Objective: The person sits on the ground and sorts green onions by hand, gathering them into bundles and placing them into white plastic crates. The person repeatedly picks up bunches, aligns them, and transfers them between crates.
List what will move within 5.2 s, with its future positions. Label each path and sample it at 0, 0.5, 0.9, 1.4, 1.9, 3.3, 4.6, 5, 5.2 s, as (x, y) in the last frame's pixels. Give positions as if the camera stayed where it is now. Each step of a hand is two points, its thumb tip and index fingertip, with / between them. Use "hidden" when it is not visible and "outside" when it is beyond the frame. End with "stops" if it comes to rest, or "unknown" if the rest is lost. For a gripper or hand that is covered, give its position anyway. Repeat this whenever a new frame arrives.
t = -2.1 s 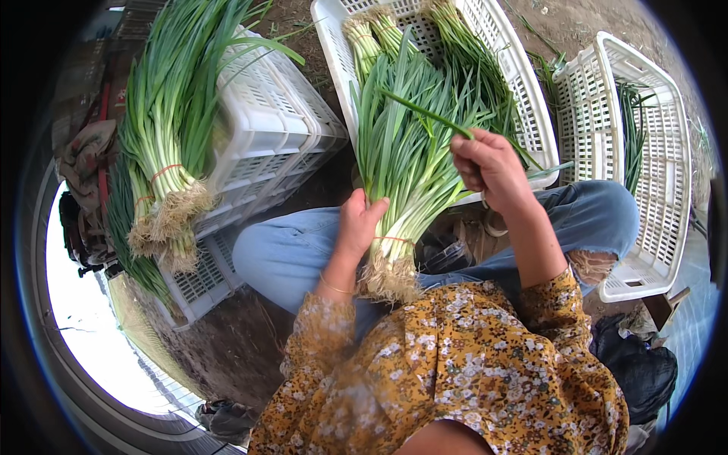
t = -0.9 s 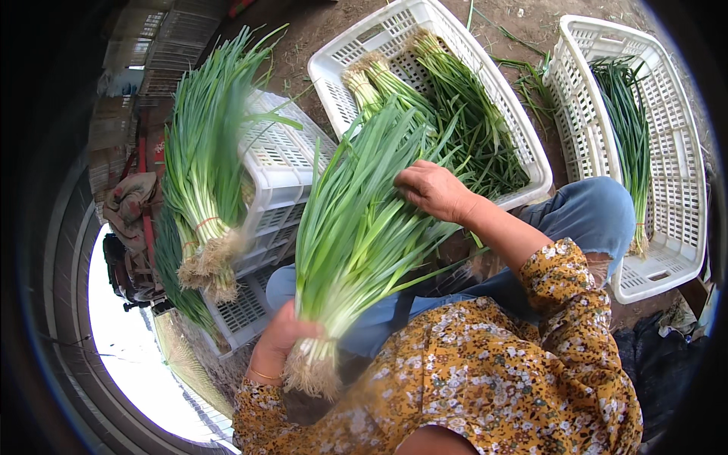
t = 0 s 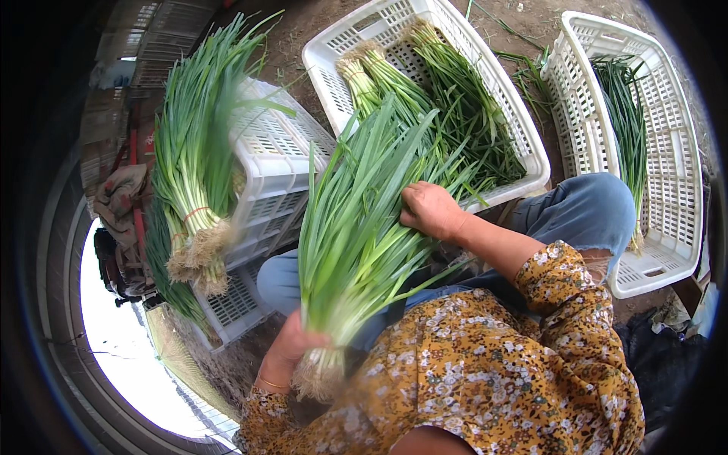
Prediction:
rubber-banded bundle of green onions: (358, 237) (367, 238) (366, 240) (364, 243) (364, 242) (364, 240) (269, 210) (293, 92) (352, 157)
left hand: (330, 339)/(333, 299) (341, 338)/(343, 306) (339, 344)/(339, 310) (337, 345)/(340, 310) (338, 345)/(339, 306) (339, 348)/(340, 310) (230, 329)/(244, 276) (279, 188)/(268, 139) (305, 208)/(309, 162)
right hand: (404, 214)/(412, 204) (412, 216)/(421, 215) (419, 196)/(420, 193) (398, 210)/(410, 215) (415, 200)/(410, 207) (411, 189)/(415, 199) (471, 132)/(482, 123) (465, 169)/(468, 157) (450, 180)/(455, 160)

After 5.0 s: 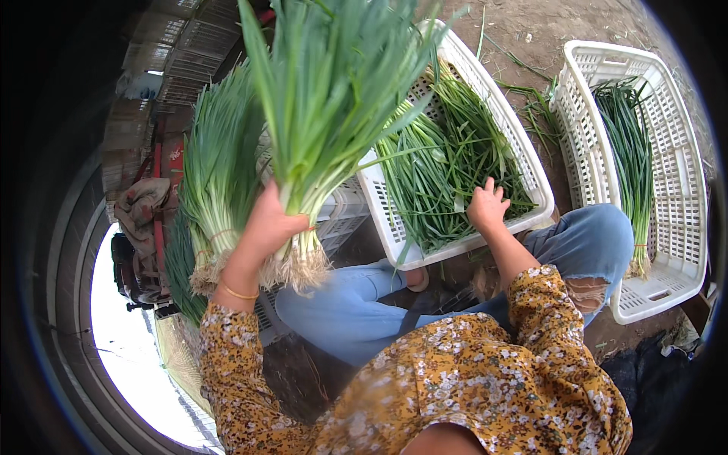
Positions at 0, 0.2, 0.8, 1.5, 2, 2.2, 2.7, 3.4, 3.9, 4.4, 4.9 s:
rubber-banded bundle of green onions: (318, 131) (370, 191) (400, 229) (407, 219) (408, 223) (412, 221) stops
loose green onion leaves: hidden hidden hidden hidden (488, 178) (493, 226) (479, 230) (463, 216) (437, 213) (460, 235) (478, 210)
left hand: (304, 218)/(295, 172) (326, 236)/(331, 194) (387, 290)/(360, 257) (397, 265)/(407, 257) (399, 259)/(411, 254) (398, 255)/(415, 255) (409, 257)/(420, 251) (421, 265)/(423, 249) (421, 265)/(421, 247) (416, 258)/(422, 249) (413, 262)/(419, 250)
right hand: (476, 203)/(479, 192) (462, 213)/(467, 194) (405, 247)/(402, 243) (441, 211)/(451, 204) (420, 249)/(418, 242) (428, 276)/(424, 266) (470, 265)/(475, 253) (444, 229)/(446, 237) (419, 227)/(422, 219) (447, 278)/(448, 261) (455, 217)/(460, 218)

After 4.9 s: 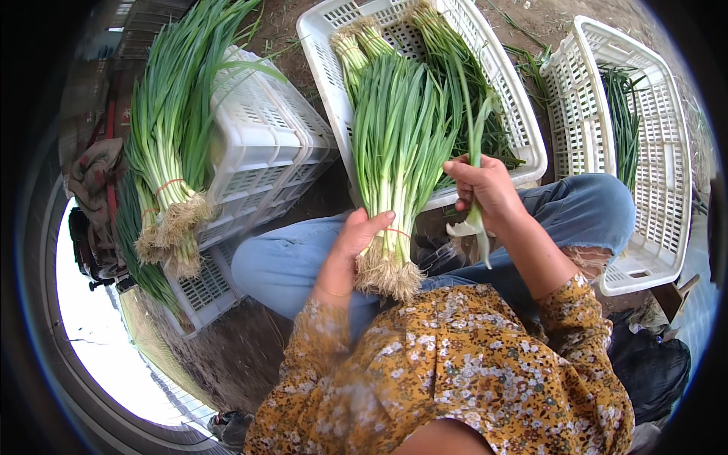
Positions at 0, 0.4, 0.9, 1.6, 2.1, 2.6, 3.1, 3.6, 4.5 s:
rubber-banded bundle of green onions: (396, 171) (394, 170) (393, 173) (394, 174) (396, 171) (394, 171) (392, 171) (396, 169) (347, 170)
loose green onion leaves: (474, 159) (423, 163) (427, 164) (425, 167) (472, 154) (416, 174) (421, 176) (497, 139) (477, 115)
left hand: (391, 215)/(395, 201) (393, 216)/(394, 205) (381, 211)/(372, 209) (383, 210)/(381, 205) (398, 211)/(394, 204) (384, 215)/(383, 201) (394, 215)/(388, 202) (394, 216)/(390, 202) (308, 219)/(331, 208)
right hand: (448, 164)/(452, 166) (404, 168)/(413, 172) (408, 178)/(414, 186) (409, 190)/(408, 193) (452, 161)/(452, 165) (394, 190)/(401, 197) (401, 188)/(403, 194) (474, 133)/(465, 137) (468, 134)/(475, 125)

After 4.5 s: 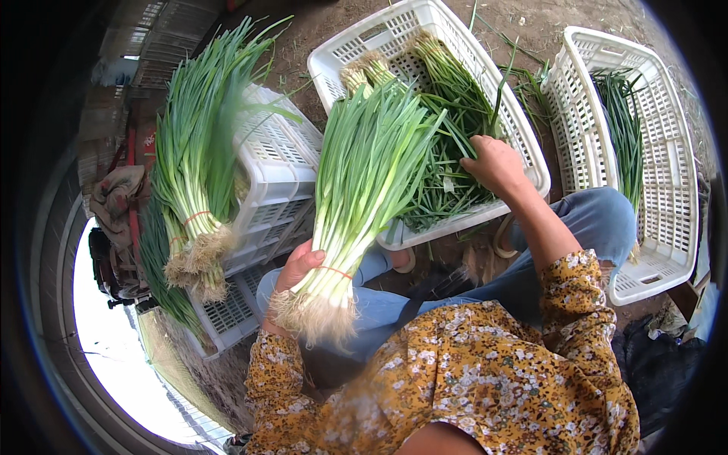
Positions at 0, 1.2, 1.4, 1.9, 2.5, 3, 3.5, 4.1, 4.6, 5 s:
rubber-banded bundle of green onions: (358, 205) (365, 218) (367, 224) (365, 228) (366, 230) (367, 234) (374, 236) (374, 234) (378, 228) (377, 235)
left hand: (325, 250)/(346, 239) (340, 288)/(339, 260) (338, 285)/(341, 261) (341, 292)/(343, 266) (344, 293)/(346, 267) (346, 291)/(347, 265) stops
right hand: (470, 162)/(477, 152) (385, 286)/(394, 245) (392, 286)/(402, 253) (377, 257)/(377, 245) (376, 253)/(377, 243) (376, 259)/(382, 263) (367, 285)/(375, 276) (367, 282)/(378, 269) (366, 296)/(367, 294) (497, 82)/(486, 81)

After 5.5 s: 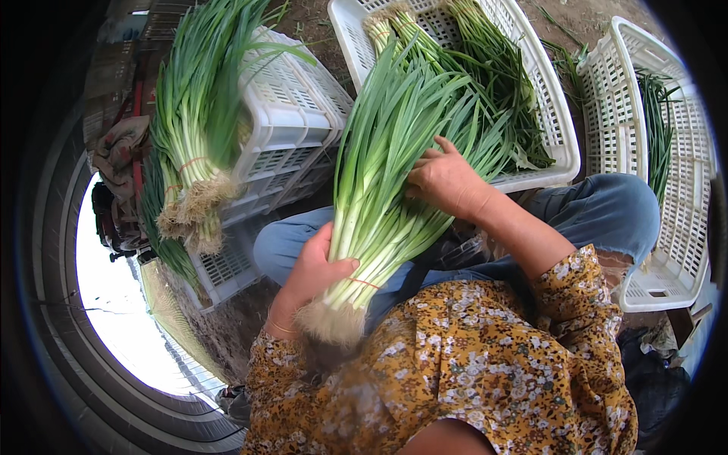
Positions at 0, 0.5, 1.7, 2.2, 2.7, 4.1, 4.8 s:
rubber-banded bundle of green onions: (384, 199) (396, 197) (391, 190) (390, 194) (392, 200) (384, 197) (366, 208)
left hand: (355, 260)/(356, 224) (361, 259)/(361, 222) (355, 265)/(353, 230) (361, 272)/(354, 233) (364, 273)/(357, 233) (343, 280)/(341, 242) (322, 298)/(325, 261)
right hand: (411, 200)/(422, 189) (440, 160)/(445, 152) (491, 116)/(493, 108) (440, 161)/(435, 149) (432, 174)/(431, 168) (440, 136)/(437, 131) (430, 149)/(432, 148)

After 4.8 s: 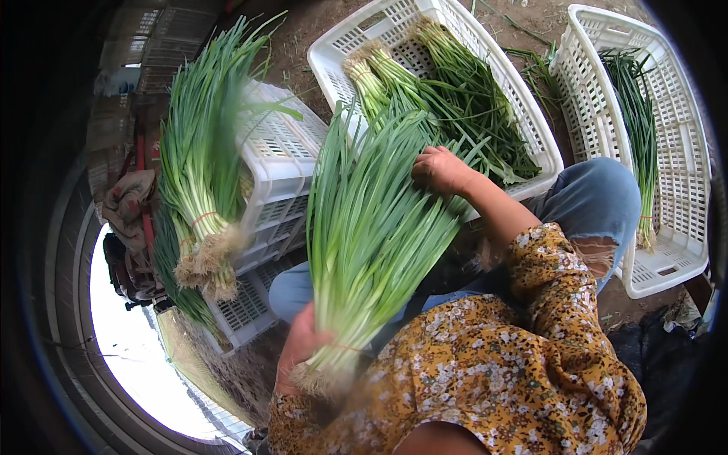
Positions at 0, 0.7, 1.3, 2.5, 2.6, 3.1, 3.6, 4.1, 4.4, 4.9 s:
rubber-banded bundle of green onions: (366, 245) (368, 246) (367, 248) (368, 248) (368, 253) (373, 253) (366, 260) (338, 244) (334, 186) (391, 202)
left hand: (335, 331)/(334, 297) (338, 332)/(338, 298) (340, 327)/(342, 292) (335, 345)/(334, 308) (339, 346)/(337, 307) (343, 343)/(340, 303) (331, 329)/(334, 295) (305, 326)/(304, 272) (275, 304)/(268, 225) (359, 260)/(379, 256)
right hand: (420, 181)/(421, 179) (383, 206)/(382, 201) (394, 234)/(392, 232) (412, 163)/(416, 164) (416, 152)/(419, 160) (443, 170)/(451, 166) (458, 152)/(467, 139) (386, 207)/(350, 228) (356, 169)/(323, 181) (385, 220)/(374, 225)

